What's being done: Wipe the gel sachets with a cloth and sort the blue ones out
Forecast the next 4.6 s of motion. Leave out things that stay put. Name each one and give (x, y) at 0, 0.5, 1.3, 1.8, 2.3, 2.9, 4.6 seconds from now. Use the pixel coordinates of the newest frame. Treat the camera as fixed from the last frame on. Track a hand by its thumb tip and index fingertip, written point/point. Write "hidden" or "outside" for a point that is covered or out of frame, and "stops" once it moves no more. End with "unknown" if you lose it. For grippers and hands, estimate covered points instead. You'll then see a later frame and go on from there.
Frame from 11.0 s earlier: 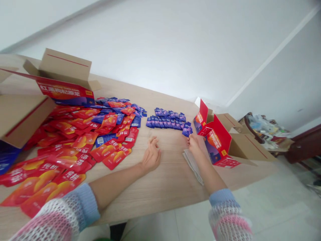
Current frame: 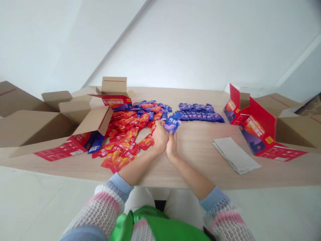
blue gel sachet: (172, 123) (213, 116) (212, 114) (209, 114) (206, 113) hidden hidden
left hand: (163, 125)/(162, 122) (185, 140)/(186, 135) (182, 135)/(181, 131) (181, 136)/(180, 130) (182, 135)/(178, 129) (150, 120)/(151, 121) (178, 138)/(177, 139)
right hand: (171, 131)/(168, 128) (215, 113)/(212, 119) (214, 111)/(215, 115) (209, 111)/(213, 114) (207, 107)/(206, 109) (170, 131)/(170, 130) unknown

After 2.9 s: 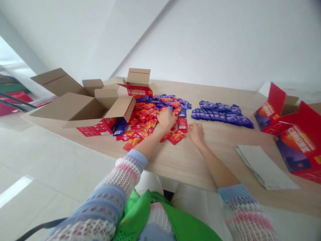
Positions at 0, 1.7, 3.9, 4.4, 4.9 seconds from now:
small bunch of red gel sachets: (177, 134) (177, 134) (177, 134) (166, 133) (170, 122)
left hand: (170, 113)/(170, 114) (197, 135)/(196, 136) (197, 145)/(198, 144) (185, 133)/(182, 124) (170, 126)/(172, 125)

